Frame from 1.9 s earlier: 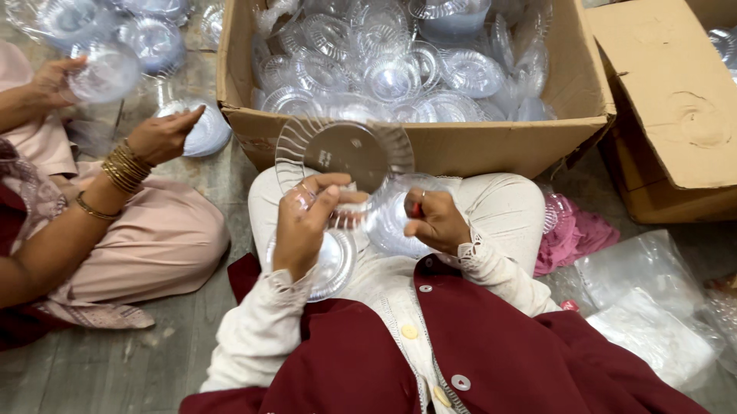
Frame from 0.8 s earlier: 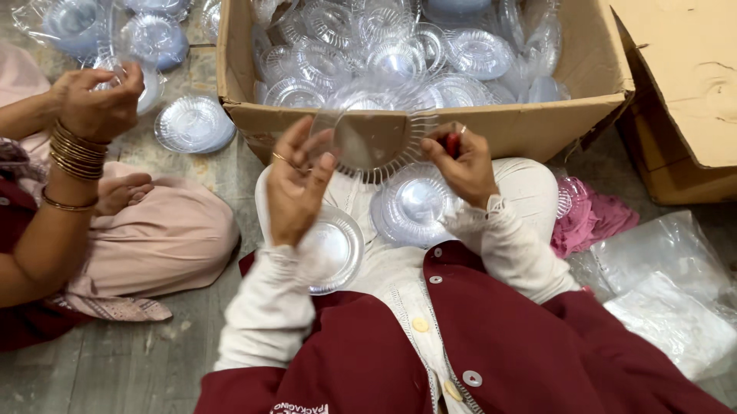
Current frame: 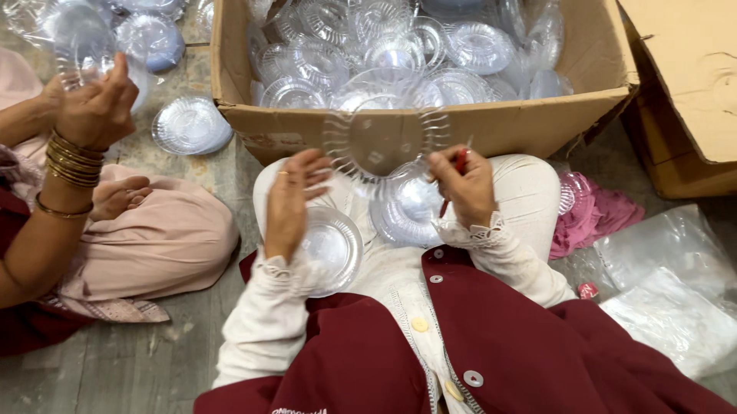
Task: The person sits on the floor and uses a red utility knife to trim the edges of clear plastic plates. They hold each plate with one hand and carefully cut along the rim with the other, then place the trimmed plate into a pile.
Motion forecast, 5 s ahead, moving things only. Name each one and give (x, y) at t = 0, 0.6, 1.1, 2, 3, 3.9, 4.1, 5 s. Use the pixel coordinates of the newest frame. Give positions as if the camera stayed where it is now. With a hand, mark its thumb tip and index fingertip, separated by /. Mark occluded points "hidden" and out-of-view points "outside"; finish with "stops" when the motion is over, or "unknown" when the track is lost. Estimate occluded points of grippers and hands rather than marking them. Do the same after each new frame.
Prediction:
red utility knife: (459, 163) (505, 187) (401, 177) (409, 171) (393, 168) (386, 151) (387, 155) (390, 162)
clear plastic plate: (386, 133) (406, 213) stops
clear plastic plate: (319, 251) (318, 256) (315, 205) (316, 185) (323, 200) (323, 178) (325, 179) (329, 172)
left hand: (302, 169)/(318, 164) (286, 228)/(281, 230) (268, 189)/(271, 197) (295, 203)/(292, 183) (295, 215)/(301, 196) (295, 184)/(302, 167) (296, 183)/(302, 166) (306, 176)/(308, 163)
right hand: (436, 161)/(436, 167) (480, 186)/(496, 177) (383, 182)/(382, 179) (383, 176)/(381, 175) (401, 207)/(391, 166) (367, 186)/(357, 138) (363, 186)/(360, 137) (360, 193)/(370, 142)

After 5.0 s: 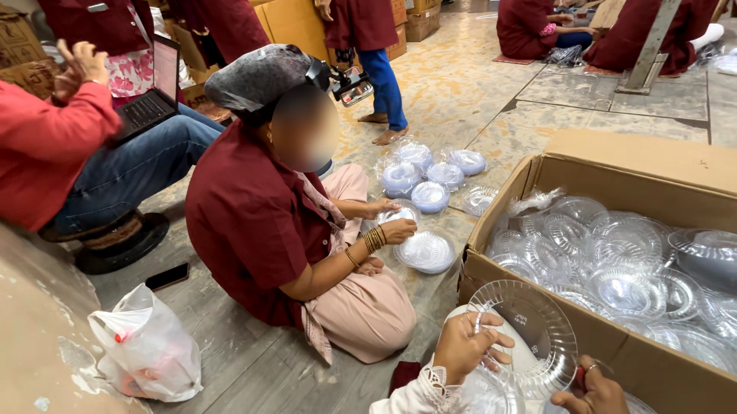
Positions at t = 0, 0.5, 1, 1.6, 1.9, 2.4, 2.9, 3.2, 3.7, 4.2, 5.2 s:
red utility knife: (580, 376) (583, 381) (585, 382) (586, 377) (584, 383) (578, 382) (582, 379) (567, 375) (649, 386) (659, 409) outside
clear plastic plate: (521, 339) (529, 333) (534, 331) (539, 328) (540, 327) (542, 323) (541, 323) (534, 321) (572, 345) (538, 337) (552, 363)
left hand: (492, 332)/(498, 323) (501, 331)/(505, 320) (508, 331)/(510, 320) (517, 329)/(517, 316) (520, 330)/(519, 317) (526, 327)/(525, 314) (528, 337)/(524, 316) (525, 332)/(521, 311) (541, 338)/(547, 335) (510, 331)/(519, 332) (522, 349)/(535, 358)
right hand: (532, 384)/(564, 344) (539, 377)/(574, 349) (546, 371)/(580, 351) (545, 370)/(583, 357) (548, 369)/(579, 367) (553, 368)/(572, 366) (549, 364)/(577, 371) (546, 360)/(555, 356) (615, 367)/(610, 368) (629, 391)/(641, 406) outside

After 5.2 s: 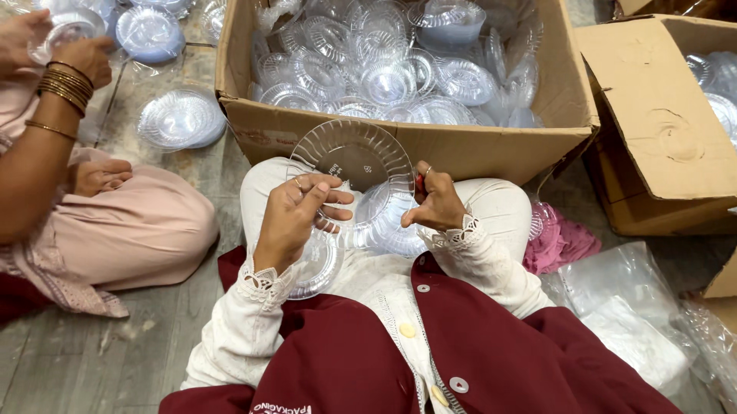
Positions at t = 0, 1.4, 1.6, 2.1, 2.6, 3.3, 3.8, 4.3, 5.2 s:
red utility knife: (420, 184) (413, 203) (413, 201) (420, 194) (423, 194) (422, 211) (411, 211) (402, 210) (683, 199)
clear plastic plate: (351, 182) (348, 178) (350, 175) (363, 154) (368, 155) (381, 166) (360, 171) (361, 160) (396, 220)
left hand: (323, 183)/(337, 184) (322, 184)/(335, 180) (326, 181)/(337, 177) (340, 171)/(350, 164) (345, 169)/(355, 163) (364, 172)/(373, 166) (347, 184)/(355, 177) (353, 177)/(356, 168) (342, 193)/(351, 193)
right hand: (400, 222)/(423, 189) (396, 218)/(415, 205) (393, 219)/(413, 203) (390, 217)/(418, 190) (400, 209)/(419, 193) (400, 220)/(419, 206) (383, 223)/(409, 211) (381, 217)/(398, 219) (726, 157)/(724, 163)

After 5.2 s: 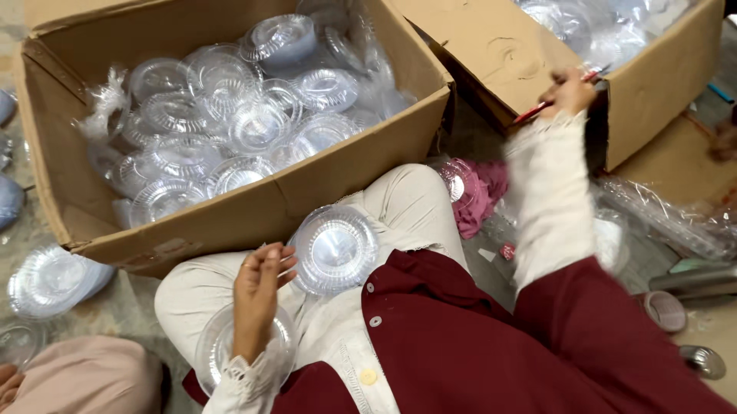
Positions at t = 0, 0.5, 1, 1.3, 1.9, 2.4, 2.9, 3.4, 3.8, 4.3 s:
red utility knife: (553, 101) (399, 207) (521, 100) (488, 111) (349, 249) (368, 232) (376, 183) (344, 261) (332, 272) (371, 235)
clear plastic plate: (244, 351) (244, 351) (244, 351) (244, 351) (254, 347) (246, 337) (337, 250) stops
clear plastic plate: hidden hidden hidden hidden hidden hidden (255, 331) (250, 339) (239, 343) (315, 255)
left hand: (271, 255)/(281, 247) (233, 274)/(226, 271) (213, 292)/(193, 287) (213, 308)/(175, 303) (219, 315)/(216, 321) (183, 296)/(160, 282) (315, 232)/(239, 204) (219, 324)/(194, 321) (170, 295)/(157, 300) (263, 246)/(266, 246)
right hand: (565, 52)/(566, 58) (386, 211)/(389, 213) (487, 106)/(547, 72) (464, 126)/(503, 108) (342, 262)/(346, 234) (357, 238)/(350, 217) (362, 173)/(357, 151) (332, 267)/(332, 244) (319, 282)/(319, 260) (347, 248)/(347, 247)

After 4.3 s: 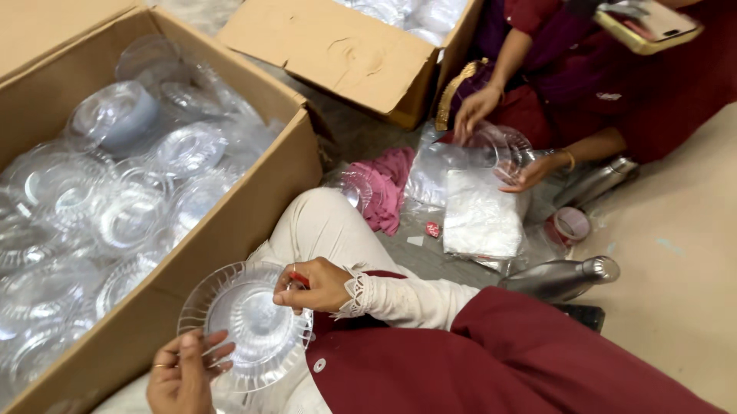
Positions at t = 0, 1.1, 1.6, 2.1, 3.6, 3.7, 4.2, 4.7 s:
red utility knife: (297, 277) (309, 257) (301, 257) (296, 250) (281, 262) (280, 270) (303, 249) (296, 272)
clear plastic plate: (245, 327) (251, 290) (234, 290) (188, 322) (195, 312) (187, 309) (191, 322) (238, 342)
left hand: (189, 340)/(196, 336) (202, 325)/(224, 304) (230, 311)/(227, 291) (189, 345)/(201, 326) (201, 325)/(202, 306) (198, 323)/(198, 304) (195, 339)/(182, 319) (216, 366)/(218, 335)
right hand: (277, 303)/(279, 299) (286, 266)/(287, 266) (286, 262)/(286, 261) (301, 247)/(295, 249) (277, 300)/(283, 263) (272, 297)/(281, 264) (297, 289)/(304, 264) (326, 318)/(309, 269)

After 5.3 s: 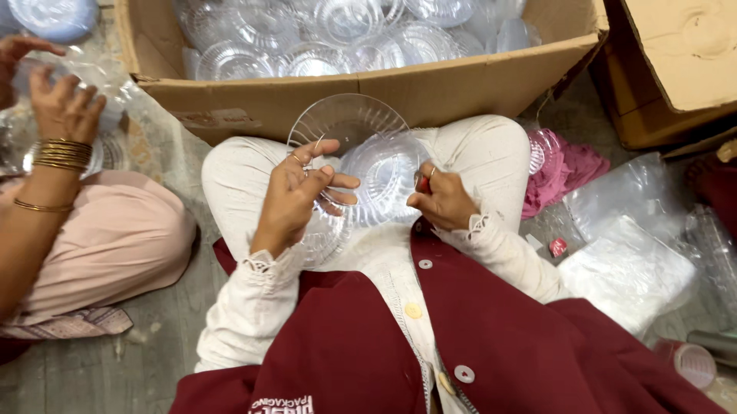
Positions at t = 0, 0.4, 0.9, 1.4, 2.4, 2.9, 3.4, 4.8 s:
red utility knife: (423, 183) (453, 162) (456, 171) (466, 164) (437, 164) (441, 151) (447, 155) (449, 163)
clear plastic plate: (351, 159) (373, 167) (377, 160) (384, 192) (361, 162) (369, 131) (382, 118) (404, 96)
left hand: (329, 168)/(333, 146) (338, 168)/(346, 153) (304, 150)/(331, 147) (337, 162)/(340, 139) (340, 183)/(348, 180) (351, 153)/(359, 150) (366, 146)/(371, 143) (394, 129)/(396, 122)
right hand: (405, 208)/(422, 194) (431, 165)/(430, 163) (433, 170)/(436, 176) (446, 162)/(439, 151) (421, 214)/(430, 167) (424, 193)/(435, 160) (422, 189)/(441, 156) (431, 165)/(442, 168)

